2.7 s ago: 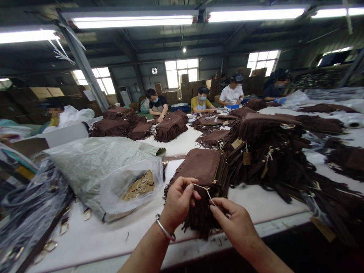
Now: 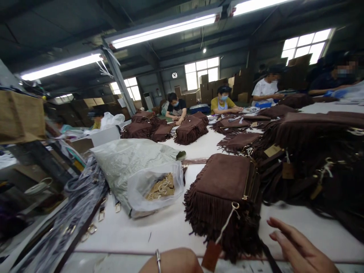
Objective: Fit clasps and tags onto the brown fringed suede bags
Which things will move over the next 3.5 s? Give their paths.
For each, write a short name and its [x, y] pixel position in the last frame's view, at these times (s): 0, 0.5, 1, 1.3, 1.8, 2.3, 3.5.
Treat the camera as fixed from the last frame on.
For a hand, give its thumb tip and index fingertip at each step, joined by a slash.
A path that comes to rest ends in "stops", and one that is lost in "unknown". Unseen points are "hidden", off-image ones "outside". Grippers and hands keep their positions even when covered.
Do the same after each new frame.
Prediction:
brown strap with gold clasp: [184, 174] [184, 166] [203, 175] [260, 252] [247, 261] [251, 261] [237, 208]

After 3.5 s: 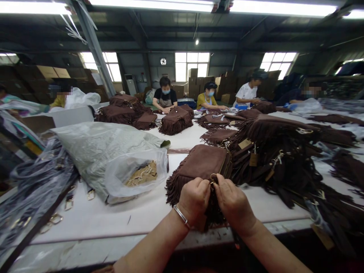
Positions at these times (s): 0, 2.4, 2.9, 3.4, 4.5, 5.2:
brown fringed suede bag: [201, 165] [222, 134] [220, 137] stops
brown strap with gold clasp: hidden hidden [169, 160] [191, 159] [216, 231] [237, 227]
left hand: [209, 185]/[209, 190] [218, 137]/[217, 132] [172, 162]/[168, 160] [191, 163]/[189, 170] [212, 215]/[208, 231] [214, 181]/[213, 183]

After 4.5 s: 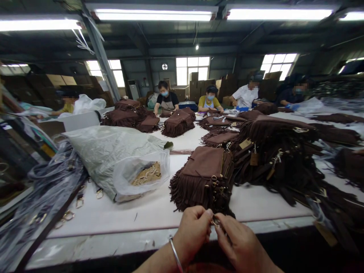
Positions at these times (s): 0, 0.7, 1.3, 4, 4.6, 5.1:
brown strap with gold clasp: [217, 224] [238, 219] [226, 188] [228, 211] stops
kraft paper tag with string: hidden hidden hidden [167, 181] [223, 239] [226, 223]
left hand: [213, 210]/[210, 224] [215, 179]/[214, 181] [218, 190]/[219, 194] [180, 163]/[177, 160] [221, 248]/[223, 244] [233, 238]/[236, 244]
right hand: [219, 227]/[213, 217] [236, 220]/[230, 210] [226, 191]/[224, 183] unknown

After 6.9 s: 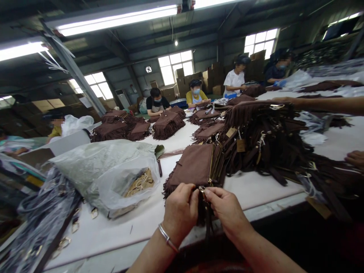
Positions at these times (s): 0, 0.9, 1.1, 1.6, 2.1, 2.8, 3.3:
kraft paper tag with string: [202, 193] [203, 194] [210, 204] [208, 216] [207, 215] [200, 207] hidden
left hand: [197, 193]/[200, 192] [198, 190]/[201, 193] [193, 192]/[197, 195] [206, 212]/[203, 220] [204, 213]/[202, 222] [211, 237]/[216, 226] unknown
right hand: [203, 189]/[202, 193] [204, 194]/[201, 193] [209, 206]/[205, 208] [206, 215]/[204, 215] [203, 212]/[206, 221] [214, 222]/[203, 206] [216, 184]/[215, 177]

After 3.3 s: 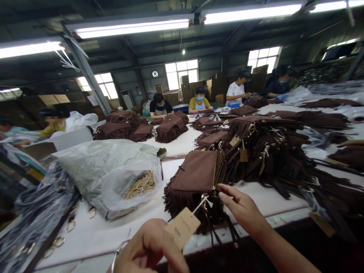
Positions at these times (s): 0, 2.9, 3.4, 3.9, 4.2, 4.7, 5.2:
brown strap with gold clasp: hidden hidden [195, 170] [222, 216] [208, 222] [203, 235] [210, 213]

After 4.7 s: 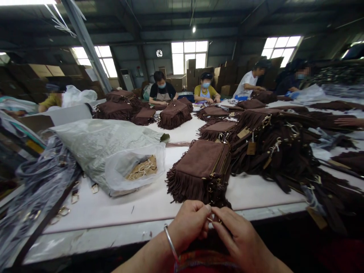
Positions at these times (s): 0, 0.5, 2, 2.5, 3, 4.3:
brown strap with gold clasp: [213, 218] [221, 198] [221, 194] stops
kraft paper tag with string: hidden hidden [152, 164] [138, 162] [158, 189] [232, 243]
left hand: [212, 205]/[210, 220] [201, 185]/[204, 189] [151, 168]/[149, 169] [139, 154]/[138, 157] [170, 169]/[169, 174] [217, 219]/[224, 214]
right hand: [217, 222]/[209, 212] [220, 200]/[215, 191] unknown

